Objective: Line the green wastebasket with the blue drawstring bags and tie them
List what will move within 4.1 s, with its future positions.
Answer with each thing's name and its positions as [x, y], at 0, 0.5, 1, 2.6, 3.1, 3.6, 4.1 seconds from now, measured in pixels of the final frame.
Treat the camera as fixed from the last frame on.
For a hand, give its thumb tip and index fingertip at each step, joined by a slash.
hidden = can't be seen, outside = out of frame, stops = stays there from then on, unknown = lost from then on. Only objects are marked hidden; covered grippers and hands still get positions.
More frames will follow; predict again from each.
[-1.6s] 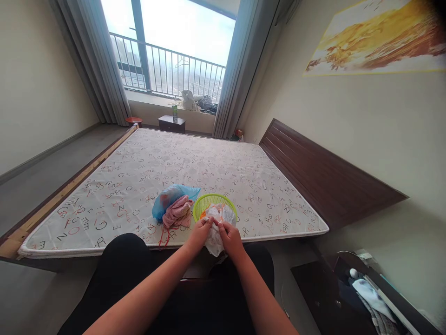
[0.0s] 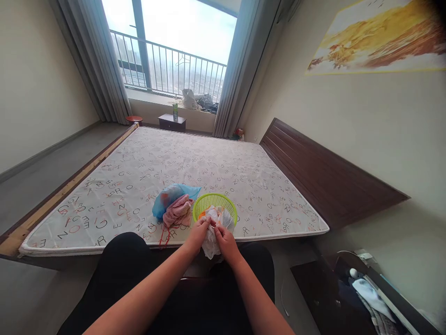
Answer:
right hand: [214, 227]/[210, 231] [217, 226]/[215, 228] [224, 220]/[229, 211] [213, 229]/[213, 228] [214, 229]/[213, 227] [213, 231]/[212, 227] [210, 236]/[209, 231]

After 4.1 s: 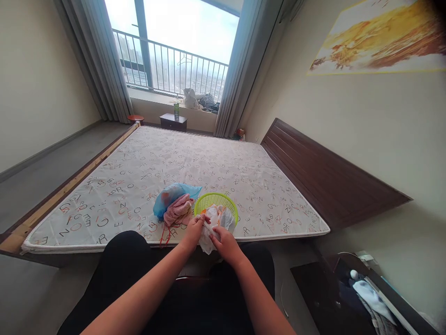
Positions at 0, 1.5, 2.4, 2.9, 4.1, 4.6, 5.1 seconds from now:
white and orange plastic bag: [216, 222] [215, 223] [215, 225] [214, 224] hidden [128, 201] [127, 201]
green plastic basket: [215, 205] [215, 205] [215, 205] [215, 205] [215, 205] [220, 208] [227, 204]
right hand: [211, 236]/[210, 231] [207, 238]/[205, 234] [222, 231]/[216, 226] [223, 226]/[222, 232] [226, 231]/[224, 224] [228, 223]/[237, 216] [233, 219]/[239, 215]

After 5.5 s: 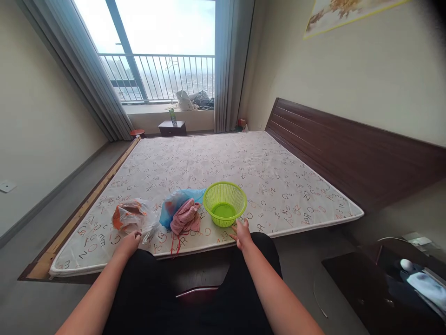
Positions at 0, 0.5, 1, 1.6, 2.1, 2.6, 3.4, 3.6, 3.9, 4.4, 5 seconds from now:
green plastic basket: [225, 204] [224, 203] [219, 199] [220, 187] stops
blue drawstring bag: [178, 203] [178, 203] [178, 203] [181, 204] [183, 204] [192, 207] [186, 203] [189, 206] [191, 210] [192, 204] [190, 204]
pink cloth: [185, 217] [185, 217] [185, 217] [185, 217] [202, 206] [212, 208] [207, 203] stops
left hand: [140, 235]/[141, 236] [141, 243]/[141, 243] [169, 227]/[167, 219] [189, 224]/[186, 213] [197, 219]/[202, 217] [178, 207]/[179, 206] unknown
right hand: [238, 218]/[243, 215] [235, 210]/[243, 211] [232, 210]/[243, 206] [221, 216]/[225, 217] [197, 225]/[194, 210] [205, 219]/[205, 219] [193, 215]/[198, 202] [197, 214]/[198, 209] [201, 211]/[199, 210] [195, 219]/[191, 209] [199, 208]/[197, 210]

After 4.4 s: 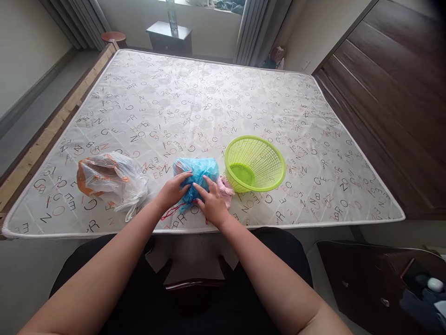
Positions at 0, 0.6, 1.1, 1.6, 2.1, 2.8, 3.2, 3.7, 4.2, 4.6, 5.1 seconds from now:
left hand: [189, 185]/[193, 175] [188, 187]/[187, 190] [199, 193]/[199, 188] [195, 191]/[201, 183] [196, 189]/[197, 192] [197, 191]/[197, 194] [198, 194]/[197, 194] [198, 197]/[198, 196] [197, 197]/[197, 198] stops
right hand: [199, 199]/[193, 185] [207, 188]/[203, 189] [202, 188]/[207, 190] [204, 191]/[207, 192] [201, 196]/[200, 193] [199, 197]/[199, 198] [200, 197]/[198, 197] [199, 200]/[198, 198] stops

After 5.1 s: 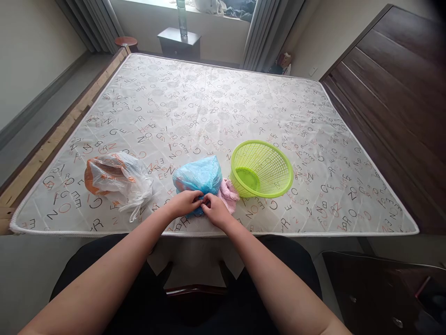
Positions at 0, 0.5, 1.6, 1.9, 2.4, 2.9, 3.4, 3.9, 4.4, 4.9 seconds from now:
left hand: [202, 201]/[200, 204] [203, 200]/[202, 203] [204, 195]/[205, 194] [203, 194]/[204, 191] [204, 197]/[205, 191] [204, 197]/[206, 193] [204, 198]/[205, 194] [205, 198]/[205, 197] stops
right hand: [202, 204]/[203, 204] [203, 205]/[202, 202] [208, 194]/[209, 192] [207, 195]/[207, 192] [207, 195]/[207, 194] [207, 195]/[209, 197] [207, 197]/[208, 198] stops

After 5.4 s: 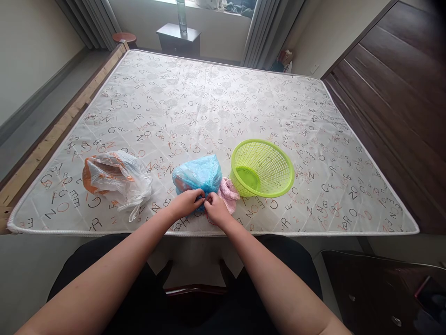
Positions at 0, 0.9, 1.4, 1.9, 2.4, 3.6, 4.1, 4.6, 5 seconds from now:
left hand: [204, 200]/[204, 201] [204, 201]/[203, 203] [204, 203]/[202, 205] [203, 201]/[203, 203] [204, 200]/[203, 202] [203, 205]/[201, 207] [205, 202]/[206, 199] [206, 197]/[209, 192] [206, 195]/[207, 196]
right hand: [205, 202]/[207, 202] [205, 204]/[206, 204] [204, 206]/[204, 205] [204, 204]/[205, 203] [204, 205]/[205, 204] [201, 211]/[201, 204] [204, 205]/[204, 201] [209, 199]/[209, 194] [212, 196]/[212, 192]

